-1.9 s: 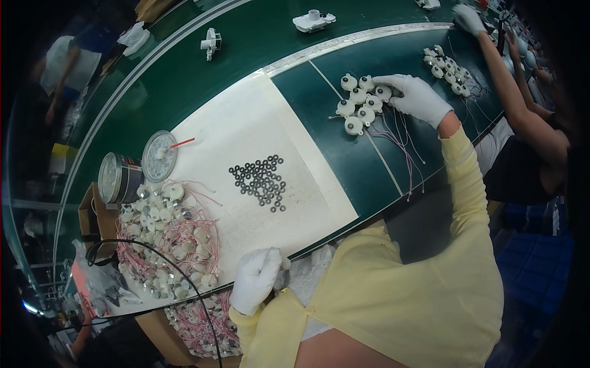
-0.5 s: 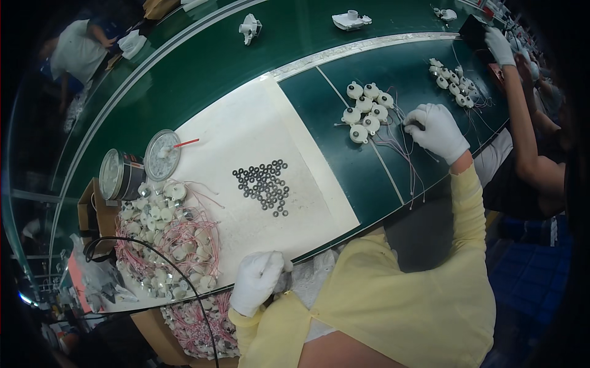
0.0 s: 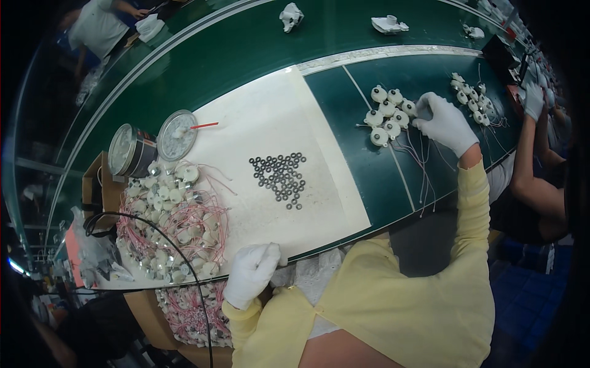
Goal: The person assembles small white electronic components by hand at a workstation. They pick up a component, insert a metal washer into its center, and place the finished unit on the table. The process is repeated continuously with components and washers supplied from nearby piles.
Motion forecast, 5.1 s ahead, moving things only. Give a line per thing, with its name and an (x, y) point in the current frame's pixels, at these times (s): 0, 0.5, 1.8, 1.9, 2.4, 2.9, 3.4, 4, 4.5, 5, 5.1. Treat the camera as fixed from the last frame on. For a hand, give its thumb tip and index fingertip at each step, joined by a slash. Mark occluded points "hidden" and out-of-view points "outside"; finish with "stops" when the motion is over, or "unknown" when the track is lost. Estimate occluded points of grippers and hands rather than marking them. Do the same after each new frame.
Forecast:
white round motor with pink wires: hidden hidden (161, 216) (175, 232) (260, 209) (265, 208) (267, 198) (275, 196) (269, 203) (290, 228) (306, 232)
left hand: (275, 250)/(277, 261) (200, 207)/(197, 206) (180, 233)/(175, 226) (181, 238)/(177, 231) (258, 207)/(257, 199) (259, 206)/(259, 196) (261, 202)/(261, 188) (269, 199)/(274, 188) (260, 210)/(258, 201) (272, 232)/(267, 206) (293, 238)/(289, 207)
right hand: (416, 121)/(418, 104) (425, 114)/(419, 95) (357, 203)/(346, 191) (354, 206)/(342, 194) (352, 214)/(328, 206) (348, 218)/(326, 208) (343, 218)/(325, 208) (341, 220)/(325, 208) (340, 219)/(325, 209) (295, 247)/(287, 216) (301, 250)/(291, 223)

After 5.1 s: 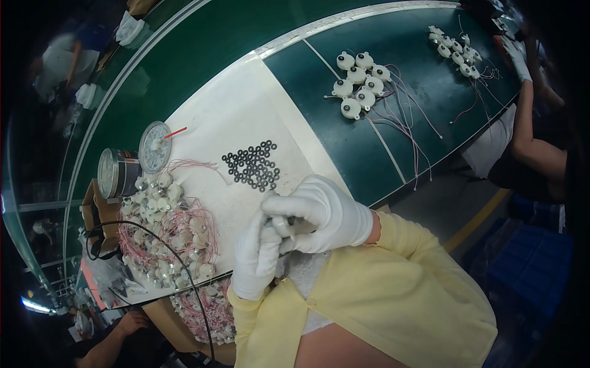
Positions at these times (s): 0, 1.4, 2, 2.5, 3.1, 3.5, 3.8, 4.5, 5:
white round motor with pink wires: (279, 226) (394, 90) stops
left hand: (272, 232)/(267, 199) (227, 284)/(217, 285) (201, 252)/(176, 259) (183, 258)/(161, 264) (188, 236)/(166, 235) (153, 205)/(147, 198) (159, 187)/(151, 169) (178, 183)/(157, 170) (182, 186)/(166, 173)
right hand: (283, 243)/(265, 218) (382, 153)/(367, 135) (364, 156)/(350, 142) (355, 156)/(341, 144) (349, 166)/(334, 155) (345, 170)/(330, 158) (344, 170)/(330, 160) (338, 173)/(325, 163) (327, 176)/(316, 167)

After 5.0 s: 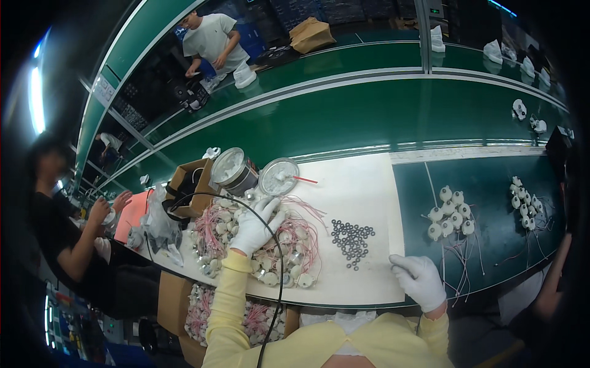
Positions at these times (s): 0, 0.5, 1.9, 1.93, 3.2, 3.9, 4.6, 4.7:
pile of black washers: (351, 241) (351, 241) (351, 241) (351, 241) (374, 232) (364, 247) (364, 241) (364, 241)
left hand: (282, 218)/(275, 200) (278, 216)/(271, 203) (262, 295)/(257, 288) (271, 299)/(267, 292) (326, 281)/(327, 265) (314, 288)/(315, 276) (324, 280)/(324, 261) (319, 280)/(317, 258)
right hand: (396, 271)/(393, 261) (397, 272)/(393, 262) (372, 290)/(374, 268) (364, 294)/(366, 271) (332, 259)/(329, 225) (351, 234)/(353, 207) (360, 291)/(366, 264) (337, 291)/(341, 268)

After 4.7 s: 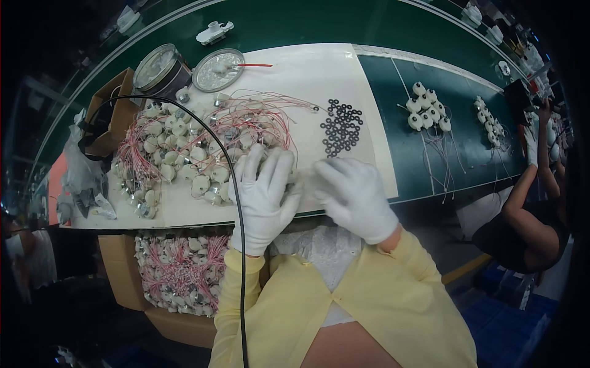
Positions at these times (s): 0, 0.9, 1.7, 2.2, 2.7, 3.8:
white round motor with pink wires: hidden (363, 117) (380, 175) (373, 167) (365, 160) (366, 174)
left hand: (290, 184)/(287, 153) (253, 187)/(247, 164) (288, 212)/(293, 198) (279, 186)/(280, 164) (283, 185)/(274, 154) (270, 192)/(257, 156)
right hand: (319, 194)/(320, 162) (350, 129)/(355, 85) (376, 172)/(372, 161) (365, 166)/(358, 154) (365, 164)/(352, 152) (365, 172)/(366, 160)

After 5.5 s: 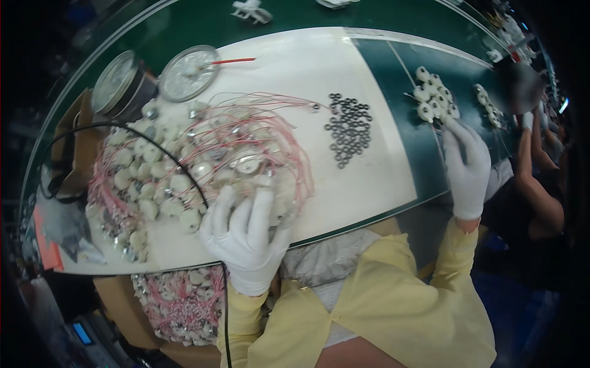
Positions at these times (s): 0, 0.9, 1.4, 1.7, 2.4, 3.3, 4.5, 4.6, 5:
white round motor with pink wires: hidden (377, 222) (425, 192) (397, 156) (393, 164) (379, 150) (374, 168) (371, 165) (406, 154)
left hand: (279, 211)/(265, 188) (318, 229)/(307, 207) (292, 202)/(275, 164) (288, 189)/(268, 158) (283, 211)/(277, 182) (294, 210)/(283, 185) (284, 207)/(276, 186) stops
right hand: (444, 140)/(445, 122) (392, 238)/(352, 175) (426, 191)/(410, 169) (394, 169)/(394, 142) (389, 172)/(391, 153) (380, 158)/(375, 138) (377, 175)/(385, 160) (376, 172)/(381, 157) (414, 146)/(416, 137)

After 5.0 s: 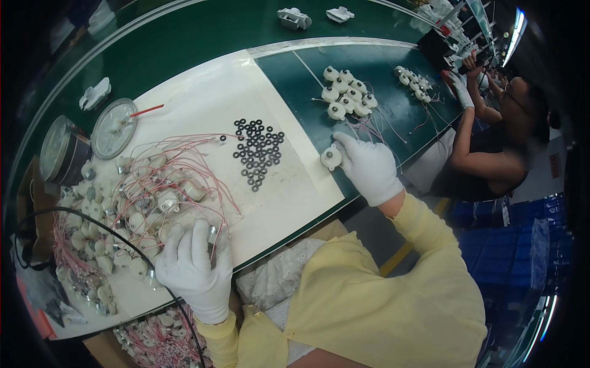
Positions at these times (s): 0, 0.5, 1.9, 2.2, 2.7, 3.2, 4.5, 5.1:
white round motor with pink wires: (331, 157) (339, 148) (358, 123) stops
white round motor with pink wires: hidden hidden (182, 245) (193, 241) (464, 157) (303, 172) (304, 178) (333, 164)
left hand: (214, 236)/(203, 222) (212, 236)/(200, 223) (200, 268)/(156, 240) (215, 238)/(174, 216) (196, 220)/(189, 204) (206, 221)/(198, 205) (208, 223)/(197, 201) (205, 221)/(196, 200)
right hand: (337, 148)/(338, 138) (331, 157)/(338, 142) (194, 269)/(172, 254) (210, 251)/(181, 218) (455, 159)/(437, 130) (305, 172)/(297, 161) (303, 180)/(303, 170) (338, 154)/(333, 148)

